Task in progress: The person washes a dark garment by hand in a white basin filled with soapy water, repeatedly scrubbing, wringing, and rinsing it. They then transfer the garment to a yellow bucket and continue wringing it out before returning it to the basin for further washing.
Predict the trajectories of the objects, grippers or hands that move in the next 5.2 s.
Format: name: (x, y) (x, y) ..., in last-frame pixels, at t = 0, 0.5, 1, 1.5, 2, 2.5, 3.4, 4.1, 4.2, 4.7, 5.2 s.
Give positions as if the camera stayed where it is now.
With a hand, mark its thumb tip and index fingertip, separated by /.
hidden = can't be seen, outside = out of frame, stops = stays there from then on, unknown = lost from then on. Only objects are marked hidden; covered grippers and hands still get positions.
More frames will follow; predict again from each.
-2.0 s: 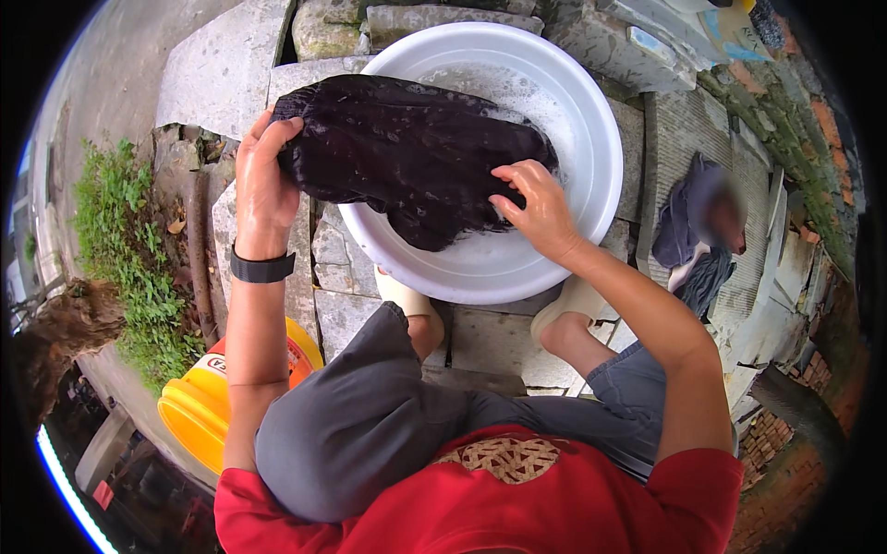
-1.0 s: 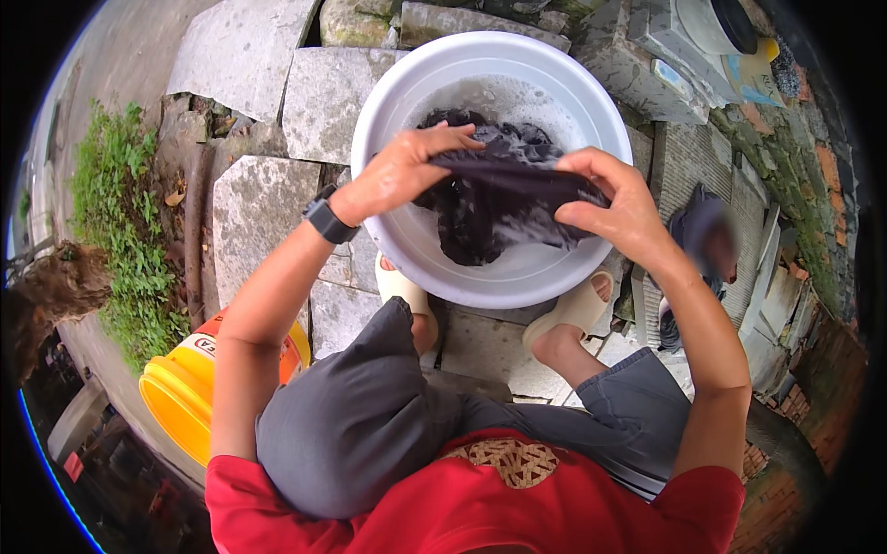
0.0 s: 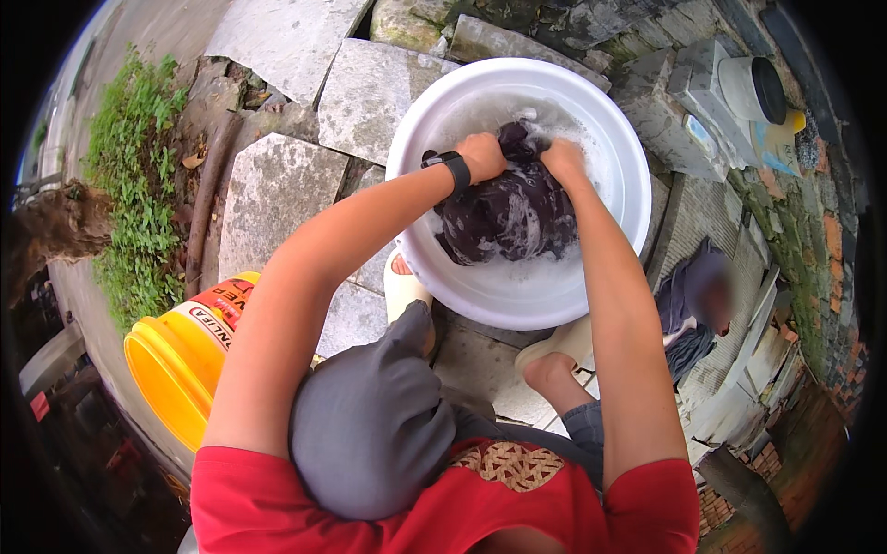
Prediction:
dark wet garment: (510, 205) (512, 197) (513, 233) (530, 215) (525, 210) (512, 205) (501, 238) (504, 210) (493, 227) (512, 211) (517, 196)
left hand: (500, 159)/(490, 151) (498, 115)/(515, 122) (513, 156)/(525, 167) (513, 156)/(525, 169) (489, 161)/(483, 150) (481, 128)/(505, 138) (508, 149)/(520, 164) (477, 111)/(497, 122) (477, 119)/(501, 129) (495, 127)/(510, 140) (484, 124)/(492, 127)
right hand: (538, 150)/(551, 143) (527, 136)/(547, 124) (502, 136)/(511, 153) (519, 121)/(532, 123) (519, 137)/(529, 130) (542, 135)/(537, 139) (493, 155)/(510, 172) (491, 132)/(503, 129) (469, 140)/(483, 139) (511, 123)/(517, 133) (533, 122)/(545, 125)

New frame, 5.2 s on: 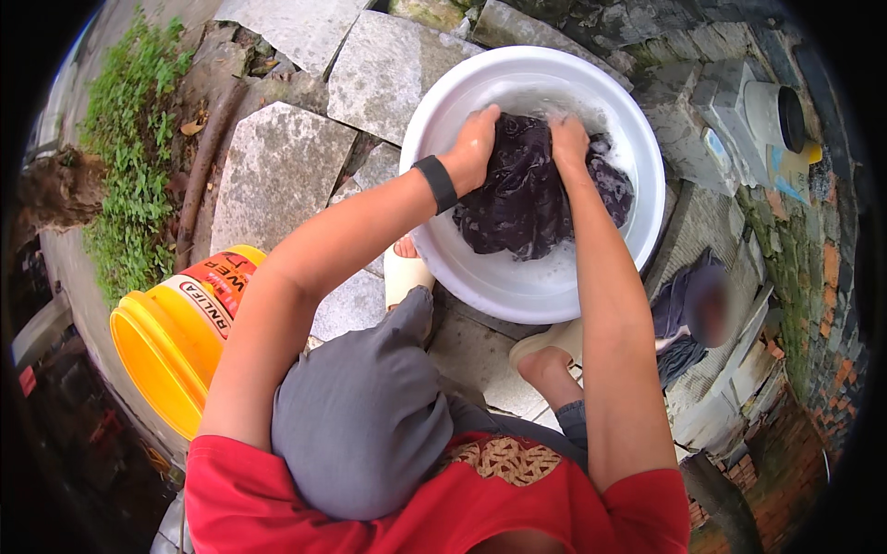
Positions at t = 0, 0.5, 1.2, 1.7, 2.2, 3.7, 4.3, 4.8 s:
dark wet garment: (524, 187) (525, 209) (521, 188) (522, 206) (556, 186) (548, 181) (509, 202) (548, 195)
left hand: (498, 112)/(504, 116) (523, 118)/(539, 129) (493, 130)/(482, 114) (518, 115)/(532, 131) (551, 141)/(528, 120) (535, 132)/(549, 129) (512, 159)/(521, 174) (527, 146)/(544, 156)
right hand: (545, 114)/(556, 119) (532, 105)/(536, 118) (546, 113)/(551, 118) (533, 104)/(535, 122) (623, 143)/(609, 128) (607, 150)/(613, 135) (506, 160)/(515, 188) (623, 147)/(609, 163)

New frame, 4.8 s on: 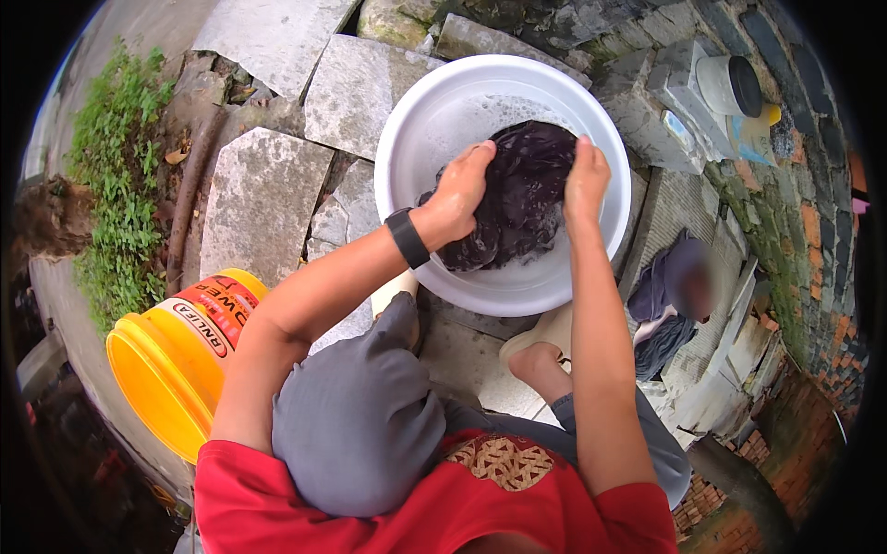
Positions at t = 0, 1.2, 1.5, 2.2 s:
dark wet garment: (516, 191) (506, 208) (491, 225) (485, 194)
left hand: (490, 146)/(507, 154) (475, 138)/(498, 163) (476, 169)/(496, 177) (469, 145)/(472, 106)
right hand: (583, 138)/(571, 155) (571, 137)/(556, 152) (466, 164)/(480, 179) (508, 137)/(520, 119)

